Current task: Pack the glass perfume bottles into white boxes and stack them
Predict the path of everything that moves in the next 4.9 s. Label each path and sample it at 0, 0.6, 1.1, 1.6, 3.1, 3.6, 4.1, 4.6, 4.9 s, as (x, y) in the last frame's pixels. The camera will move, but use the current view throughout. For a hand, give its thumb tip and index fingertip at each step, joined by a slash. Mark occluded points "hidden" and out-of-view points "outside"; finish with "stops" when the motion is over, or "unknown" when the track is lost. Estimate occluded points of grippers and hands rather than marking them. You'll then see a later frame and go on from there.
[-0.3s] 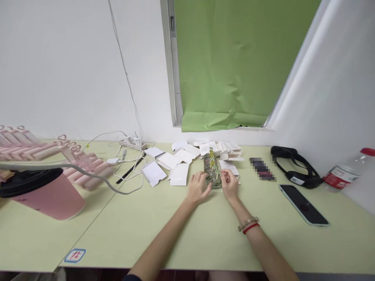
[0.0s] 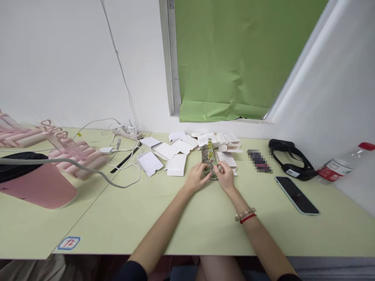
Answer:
white printed perfume box: (227, 160) (227, 160) (227, 160) (226, 163) (217, 171) (230, 186) (233, 216) stops
plain white cardboard insert: (177, 164) (177, 164) (177, 164) (183, 162) (187, 165) stops
left hand: (212, 173)/(209, 168) (211, 173)/(205, 166) (204, 175)/(201, 161) (189, 168)/(185, 160) (212, 176)/(206, 163) (216, 185)/(211, 186) (237, 214)/(236, 187) (223, 200)/(239, 192) (235, 216)/(238, 193)
right hand: (215, 166)/(214, 167) (217, 165)/(219, 159) (223, 170)/(230, 160) (231, 169)/(233, 162) (230, 164)/(228, 159) (230, 160)/(227, 159) (229, 160)/(228, 161) (249, 159)/(246, 160) (249, 160)/(245, 161)

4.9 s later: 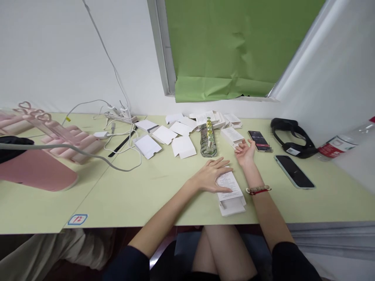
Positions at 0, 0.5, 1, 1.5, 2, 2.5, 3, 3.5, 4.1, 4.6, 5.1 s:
white printed perfume box: (230, 192) (227, 186) (224, 187) (225, 176) (214, 155) (214, 152) stops
plain white cardboard insert: (184, 147) (184, 147) (184, 147) (184, 147) (184, 147) (184, 147) (184, 147) (187, 145) (186, 145) (183, 143) (177, 136)
left hand: (232, 192)/(235, 171) (232, 189)/(224, 172) (224, 201)/(232, 175) (224, 187)/(226, 163) (220, 159)/(207, 144) (214, 153)/(211, 151) (212, 153)/(209, 146) (190, 147)/(186, 139) (195, 151)/(184, 140) (192, 151)/(183, 141) (164, 141)/(171, 143)
right hand: (248, 140)/(244, 141) (244, 138)/(240, 140) (244, 139)/(240, 140) (244, 139)/(240, 141) (244, 138)/(240, 141) (243, 140)/(240, 141) (243, 140)/(239, 141) (241, 141)/(239, 142) (239, 141)/(237, 142) (239, 138)/(236, 141) (244, 135)/(242, 139)

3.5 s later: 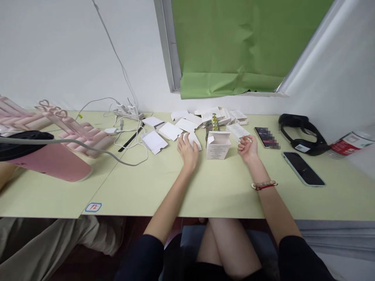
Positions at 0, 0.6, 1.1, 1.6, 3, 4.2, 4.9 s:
plain white cardboard insert: (192, 140) (191, 140) (188, 139) (183, 132) (217, 148) (217, 158) (215, 155)
left hand: (195, 142)/(191, 134) (200, 146)/(189, 136) (197, 147)/(188, 136) (170, 136)/(176, 138) (205, 141)/(207, 139) (224, 165)/(209, 134) (222, 158)/(212, 134)
right hand: (247, 136)/(244, 138) (245, 136)/(242, 138) (245, 134)/(242, 137) (250, 130)/(248, 134) (219, 165)/(215, 149) (221, 156)/(211, 141) (216, 168)/(208, 141)

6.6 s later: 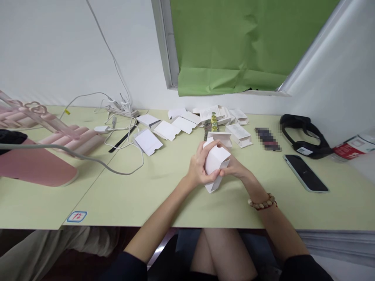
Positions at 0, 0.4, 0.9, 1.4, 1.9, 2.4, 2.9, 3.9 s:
white printed perfume box: (222, 139) (222, 139) (222, 139) (212, 146) (214, 151) (216, 148) (220, 154) (222, 156)
plain white cardboard insert: (216, 164) (221, 164) (243, 152) (235, 145) (250, 140) (247, 137) (247, 141) (236, 139)
left hand: (221, 172)/(219, 142) (228, 171)/(220, 140) (233, 178)/(236, 159) (221, 158)/(210, 135) (216, 159)/(216, 146) (221, 160)/(218, 151) (222, 161)/(221, 156) (222, 163)/(221, 154)
right hand: (219, 174)/(211, 146) (224, 163)/(211, 146) (268, 143)/(235, 127) (248, 143)/(229, 135) (271, 135)/(249, 124) (249, 138)/(248, 125) (257, 139)/(246, 124) (226, 148)/(244, 123)

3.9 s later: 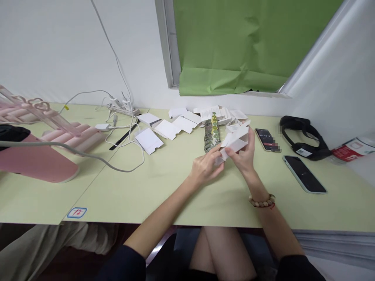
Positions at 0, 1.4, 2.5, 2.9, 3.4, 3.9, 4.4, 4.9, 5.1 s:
white printed perfume box: (221, 155) (213, 166) (216, 164) (217, 164) (211, 163) (183, 157) (182, 159) (185, 159) (184, 155)
plain white cardboard insert: (236, 139) (220, 150) (217, 146) hidden hidden hidden hidden hidden hidden
bunch of green-capped glass perfume bottles: (212, 142) (212, 142) (212, 142) (212, 142) (212, 142) (212, 142) (215, 149) (215, 151) (216, 155)
left hand: (222, 162)/(221, 154) (210, 150)/(211, 137) (211, 154)/(212, 156) (212, 151)/(209, 144) (203, 146)/(202, 156) (189, 140)/(192, 147) (193, 141)/(195, 144) (192, 144)/(191, 150) (189, 142)/(188, 148)
right hand: (226, 148)/(244, 124) (217, 151)/(225, 145) (223, 149)/(229, 160) (224, 150)/(225, 159) (216, 161)/(222, 153) (218, 148)/(219, 143) (217, 147)/(220, 138) (212, 151)/(215, 142) (210, 155)/(214, 147)

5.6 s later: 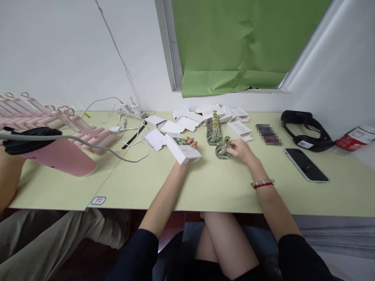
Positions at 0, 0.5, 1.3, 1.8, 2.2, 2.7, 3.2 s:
white printed perfume box: (182, 148) (184, 149) (184, 149) (186, 149) (186, 142) (186, 138) (198, 132)
bunch of green-capped glass perfume bottles: (223, 149) (220, 143) (221, 146) (236, 138) (236, 136) stops
left hand: (184, 138)/(186, 141) (186, 138)/(188, 141) (186, 138)/(189, 141) (188, 137)/(191, 141) (183, 134)/(190, 138) (184, 131)/(181, 133) (202, 142)/(195, 137)
right hand: (228, 150)/(227, 150) (217, 149)/(220, 133) (220, 154)/(221, 145) (230, 141)/(241, 135) (230, 140)/(240, 134) (232, 139)/(244, 127) (213, 145)/(221, 126)

